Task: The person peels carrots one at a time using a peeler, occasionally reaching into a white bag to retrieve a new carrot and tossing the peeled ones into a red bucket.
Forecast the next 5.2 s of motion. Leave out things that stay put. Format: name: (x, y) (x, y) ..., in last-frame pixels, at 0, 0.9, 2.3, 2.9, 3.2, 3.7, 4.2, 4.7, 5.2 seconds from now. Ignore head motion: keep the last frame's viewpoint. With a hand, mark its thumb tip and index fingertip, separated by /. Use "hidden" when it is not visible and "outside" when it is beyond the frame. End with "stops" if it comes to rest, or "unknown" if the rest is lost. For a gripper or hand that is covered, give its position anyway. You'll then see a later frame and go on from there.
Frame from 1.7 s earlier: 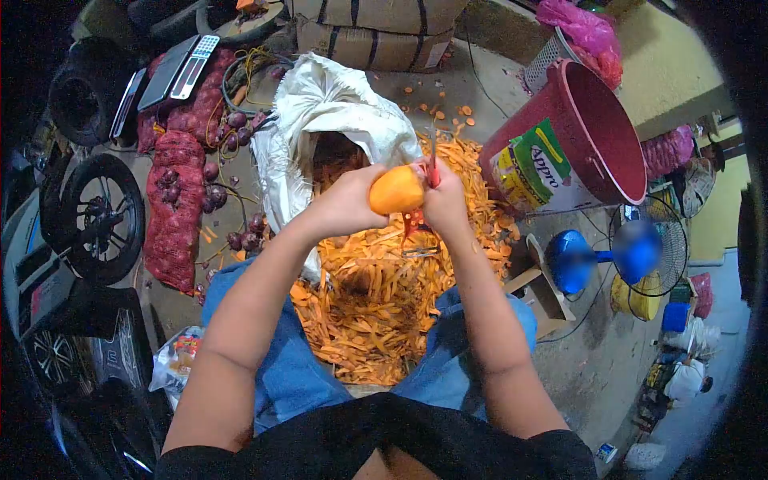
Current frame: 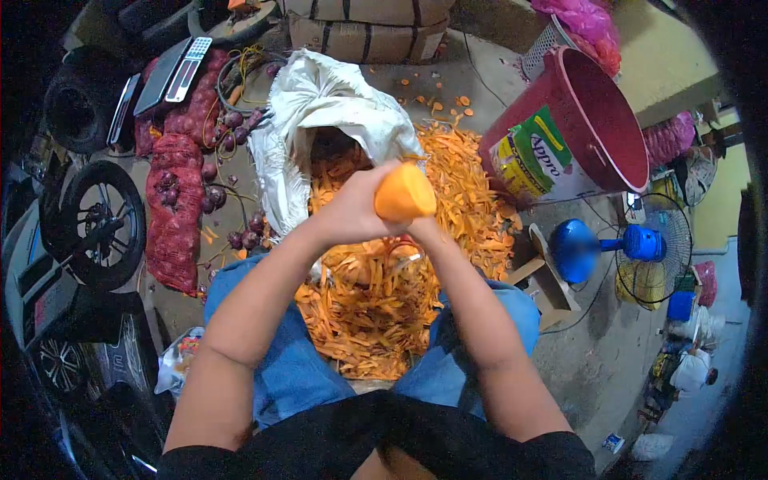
large tapered carrot: (404, 194) (378, 167) (349, 155) (363, 145) (374, 151) (383, 170) (404, 217) (398, 208) (411, 217)
orange plastic peeler: (402, 245) (415, 207) (442, 202) (449, 195) (458, 193) (444, 184) (457, 167) (412, 187) (465, 160)
red-handled knife: hidden (431, 158) (460, 160) (477, 138) (488, 139) (477, 172) (502, 160) (467, 144) (510, 140)
left hand: (411, 226)/(415, 181) (367, 144)/(388, 142) (312, 126)/(355, 125) (345, 131)/(353, 128) (367, 141)/(360, 125) (335, 149)/(371, 147) (394, 193)/(420, 202) (383, 179)/(411, 186) (399, 192)/(422, 208)
right hand: (380, 209)/(378, 206) (413, 177)/(414, 181) (445, 160)/(449, 167) (453, 151)/(448, 163) (463, 148)/(458, 157) (453, 161)/(437, 159) (476, 148)/(465, 148) (432, 144)/(430, 154) (485, 135)/(484, 147)

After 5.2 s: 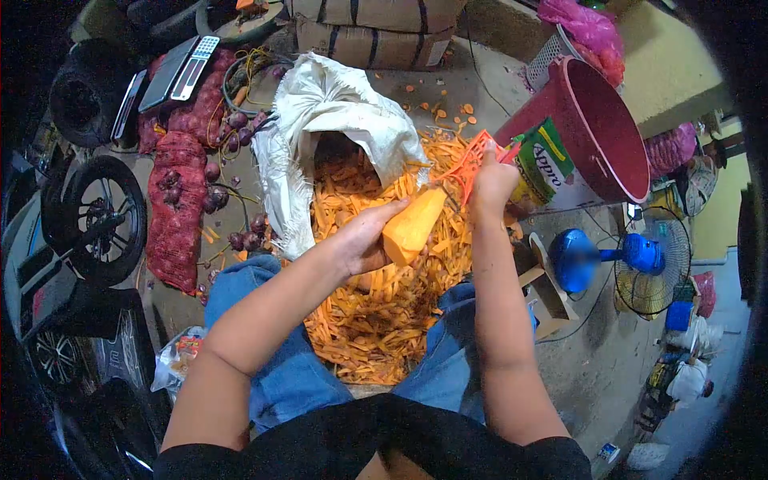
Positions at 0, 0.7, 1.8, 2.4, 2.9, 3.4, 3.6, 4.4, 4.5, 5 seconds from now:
large tapered carrot: (414, 224) (403, 235) (407, 241) (400, 238) (394, 209) hidden hidden hidden hidden hidden
orange plastic peeler: (468, 169) (461, 167) (475, 165) (455, 170) (508, 165) (587, 191) (600, 203) (600, 205) (591, 201) (536, 170)
red-handled knife: (514, 150) (503, 150) (520, 152) (503, 152) (567, 154) (621, 203) (627, 217) (620, 217) (611, 208) (564, 171)
left hand: (404, 199)/(425, 216) (399, 208)/(415, 223) (405, 214)/(418, 229) (404, 209)/(417, 223) (387, 236)/(387, 207) (362, 273)/(364, 262) (361, 277)/(363, 266) (381, 158)/(377, 155) (327, 193)/(321, 192) (326, 187)/(326, 183)
right hand: (489, 145)/(488, 157) (482, 140)/(478, 153) (501, 144)/(497, 154) (479, 142)/(474, 154) (534, 141)/(526, 142) (606, 178)/(595, 172) (616, 191)/(606, 183) (612, 191)/(603, 196) (606, 185)/(596, 190) (548, 151)/(541, 152)

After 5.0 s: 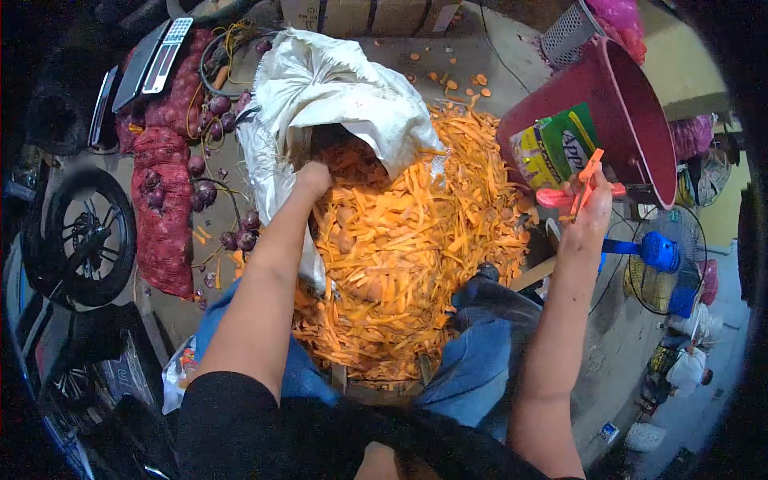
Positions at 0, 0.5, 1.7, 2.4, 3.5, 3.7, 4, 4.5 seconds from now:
short stubby carrot: hidden hidden hidden (413, 249) (443, 307) (427, 268) (443, 288) (444, 288)
orange plastic peeler: (584, 184) (540, 170) (551, 176) (498, 228) (507, 177) (509, 198) (488, 200) (486, 205)
red-handled knife: (617, 191) (581, 156) (591, 162) (563, 195) (557, 167) (583, 177) (549, 178) (549, 180)
left hand: (324, 181)/(323, 174) (327, 151)/(324, 142) (331, 140)/(331, 144) (394, 217)/(429, 230) (451, 269)/(465, 281) (426, 233)/(450, 250) (445, 250)/(464, 259) (441, 240)/(467, 253)
right hand: (600, 163)/(592, 163) (558, 141)/(550, 144) (570, 147)/(561, 147) (534, 183)/(514, 189) (540, 154)/(532, 162) (547, 162)/(533, 171) (527, 166)/(518, 172) (526, 165)/(519, 171)

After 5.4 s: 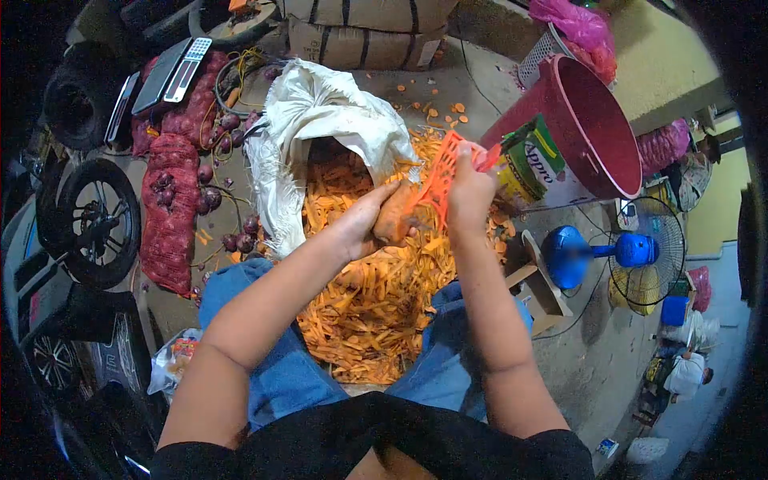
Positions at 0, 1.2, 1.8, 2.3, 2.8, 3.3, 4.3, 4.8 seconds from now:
short stubby carrot: (397, 212) (412, 240) (415, 241) (406, 228) (399, 217) (401, 212) (424, 238) (414, 227)
orange plastic peeler: (439, 179) (477, 166) (482, 165) (442, 168) (406, 187) (440, 171) (480, 157) (450, 166)
red-handled knife: (494, 154) (525, 155) (529, 155) (489, 150) (458, 157) (501, 145) (528, 151) (501, 148)
left hand: (394, 180)/(417, 194) (410, 209)/(427, 234) (414, 207)/(432, 221) (404, 201)/(420, 219) (394, 181)/(418, 195) (399, 184)/(416, 198) (416, 199)/(434, 215) (412, 192)/(432, 209)
right hand: (465, 147)/(460, 151) (502, 145)/(496, 150) (508, 142)/(501, 145) (470, 138)/(465, 144) (436, 149)/(435, 155) (474, 137)/(463, 142) (505, 141)/(496, 147) (487, 139)/(480, 147)

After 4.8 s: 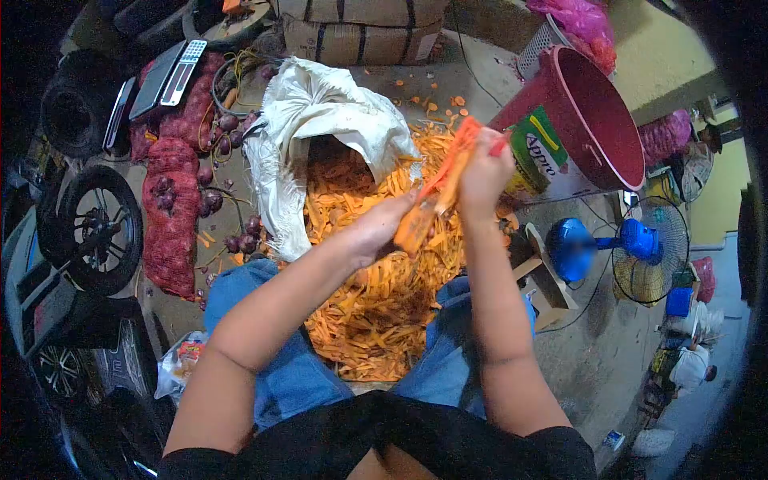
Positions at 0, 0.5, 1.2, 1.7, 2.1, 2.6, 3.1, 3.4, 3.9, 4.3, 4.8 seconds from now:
short stubby carrot: (416, 226) (408, 229) (418, 239) (420, 238) (402, 223) (399, 216) (391, 200) (364, 162) (398, 206) (358, 168) (362, 172)
orange plastic peeler: (451, 162) (450, 164) (482, 150) (470, 152) (411, 184) (406, 187) (431, 164) (409, 204) (420, 226) (399, 205) (405, 203)
red-handled knife: (503, 143) (503, 143) (529, 148) (518, 142) (465, 151) (457, 152) (481, 135) (408, 167) (420, 168) (399, 173) (410, 162)
left hand: (413, 190)/(434, 206) (406, 194)/(428, 212) (416, 203)/(434, 222) (416, 199)/(434, 213) (396, 184)/(421, 197) (394, 180)/(420, 193) (398, 180)/(406, 189) (376, 179)/(362, 150) (401, 221)/(403, 182) (369, 189)/(364, 158) (372, 197)/(372, 166)
right hand: (488, 134)/(481, 142) (491, 136)/(479, 142) (504, 135)/(494, 141) (494, 135)/(485, 142) (449, 141)/(443, 149) (445, 140)/(440, 149) (461, 130)/(454, 134) (419, 182)/(422, 177) (410, 182)/(412, 183) (399, 190)/(410, 180) (414, 177)/(413, 170)

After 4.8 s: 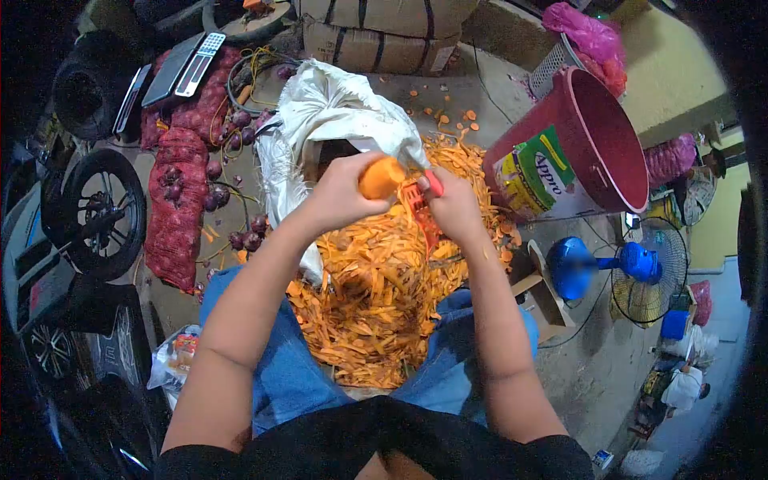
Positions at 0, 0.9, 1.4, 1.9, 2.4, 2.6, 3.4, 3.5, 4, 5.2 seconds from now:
short stubby carrot: (382, 179) (392, 202) (386, 180) (387, 174) (385, 179) (400, 215) (404, 217) (410, 216) (377, 189) (386, 208)
orange plastic peeler: (419, 212) (433, 221) (422, 217) (413, 226) (408, 224) (422, 230) (390, 264) (388, 263) (405, 210) (413, 229)
red-handled knife: (426, 173) (437, 170) (434, 172) (414, 184) (410, 184) (428, 186) (377, 165) (394, 161) (434, 159) (419, 185)
left hand: (390, 204)/(391, 173) (399, 219)/(411, 179) (397, 200)/(384, 156) (397, 199)/(395, 164) (396, 201)/(393, 172) (412, 237)/(420, 204) (408, 230)/(416, 201) (413, 229)/(419, 199) (381, 208)/(379, 178) (400, 238)/(410, 199)
right hand: (429, 188)/(429, 181) (437, 189)/(427, 182) (424, 190)/(420, 189) (418, 201)/(424, 199) (413, 201)/(416, 199) (421, 198)/(423, 198) (370, 210)/(358, 200) (375, 207)/(363, 195) (412, 173)/(409, 178) (412, 201)/(415, 205)

